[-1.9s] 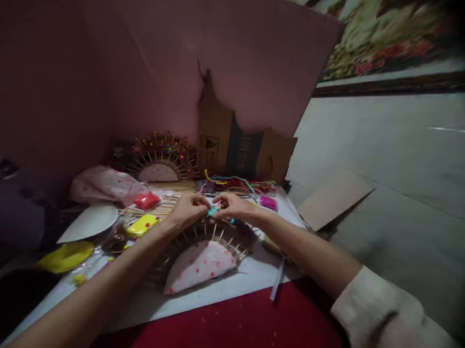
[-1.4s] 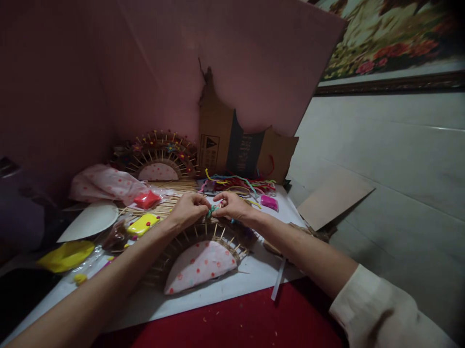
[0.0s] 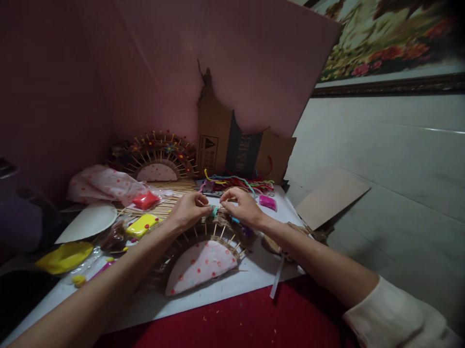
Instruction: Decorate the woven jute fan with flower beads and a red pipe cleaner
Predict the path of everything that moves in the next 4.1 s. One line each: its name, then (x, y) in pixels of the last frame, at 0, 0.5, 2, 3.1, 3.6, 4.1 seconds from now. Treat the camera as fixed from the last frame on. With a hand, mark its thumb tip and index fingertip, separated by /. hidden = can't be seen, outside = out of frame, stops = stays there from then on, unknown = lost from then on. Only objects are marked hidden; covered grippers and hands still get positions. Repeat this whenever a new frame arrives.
right hand: (224, 203)/(221, 203) (217, 214)/(219, 216) (248, 219)/(248, 221) (220, 223)/(216, 220) stops

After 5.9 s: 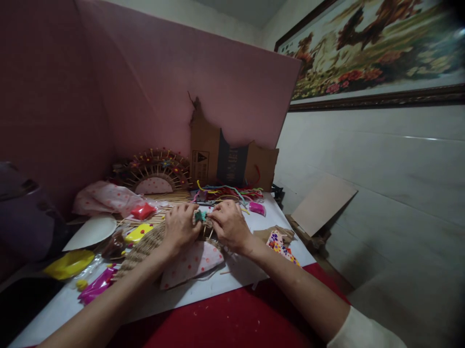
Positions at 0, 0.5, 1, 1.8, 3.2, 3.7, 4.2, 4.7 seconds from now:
left hand: (199, 219)/(199, 208) (198, 218)/(198, 208) (198, 218)/(198, 210) (193, 211)/(198, 209) (197, 217)/(196, 212) stops
right hand: (212, 219)/(209, 218) (209, 223)/(204, 223) (210, 220)/(205, 220) (207, 220)/(206, 221) (203, 222)/(205, 221) (205, 224)/(203, 222) (210, 218)/(206, 217) (209, 221)/(203, 218)

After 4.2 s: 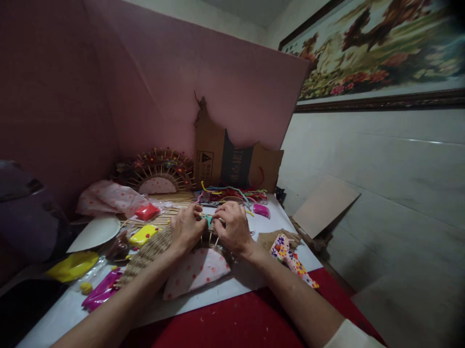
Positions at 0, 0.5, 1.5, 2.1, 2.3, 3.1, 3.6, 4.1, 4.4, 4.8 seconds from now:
right hand: (216, 220)/(212, 219) (215, 223)/(209, 220) (219, 223)/(215, 228) (213, 228)/(211, 225) (211, 224)/(209, 225) (223, 212)/(220, 213) (219, 227)/(211, 221) (215, 229)/(209, 224) (214, 228)/(208, 225) (208, 227)/(209, 227)

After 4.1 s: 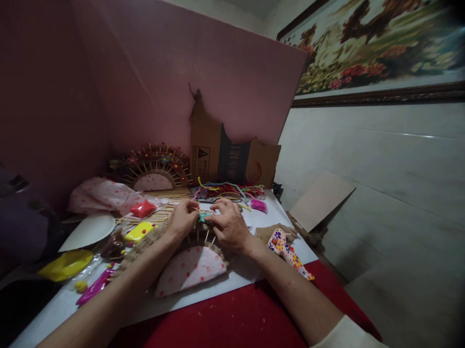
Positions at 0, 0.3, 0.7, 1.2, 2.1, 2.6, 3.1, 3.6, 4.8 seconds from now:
right hand: (211, 225)/(205, 220) (210, 224)/(204, 221) (204, 223)/(206, 223) (200, 222)/(204, 221) (201, 223)/(203, 222) (213, 213)/(212, 216) (209, 225)/(204, 222) (212, 223)/(205, 219) (238, 213)/(227, 212)

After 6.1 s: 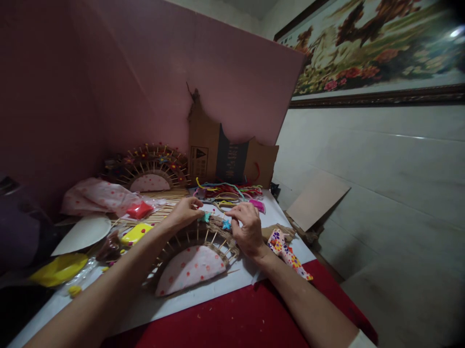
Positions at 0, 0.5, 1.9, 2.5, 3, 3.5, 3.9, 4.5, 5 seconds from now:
floral-patterned hot glue gun: (279, 246) (279, 246) (282, 237) (299, 222) (233, 238) (215, 241) stops
right hand: (235, 217)/(225, 216) (240, 211)/(229, 209) (289, 250)/(284, 237) (299, 228)/(297, 230) (236, 251)/(234, 240) (233, 244)/(224, 237) (232, 242)/(226, 236) (230, 240)/(229, 239) (230, 240)/(230, 239)

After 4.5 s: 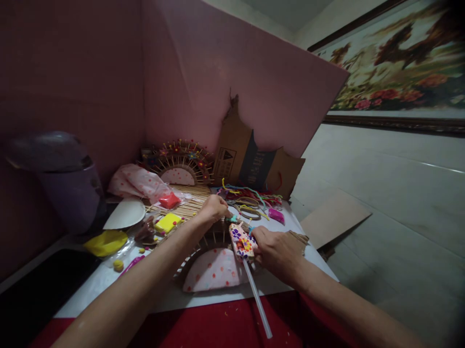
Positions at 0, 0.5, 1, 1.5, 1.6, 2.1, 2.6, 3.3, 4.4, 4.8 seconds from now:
floral-patterned hot glue gun: (243, 242) (243, 241) (248, 234) (251, 228) (249, 229) (278, 217) (303, 253) (296, 260) stops
right hand: (258, 243)/(257, 242) (258, 244)/(258, 242) (261, 240)/(258, 244) (253, 235)/(261, 244) (252, 238)/(260, 244) (274, 228)/(277, 230) (308, 265)/(304, 250) (235, 218)/(231, 207) (236, 221)/(227, 209) (236, 222)/(227, 208)

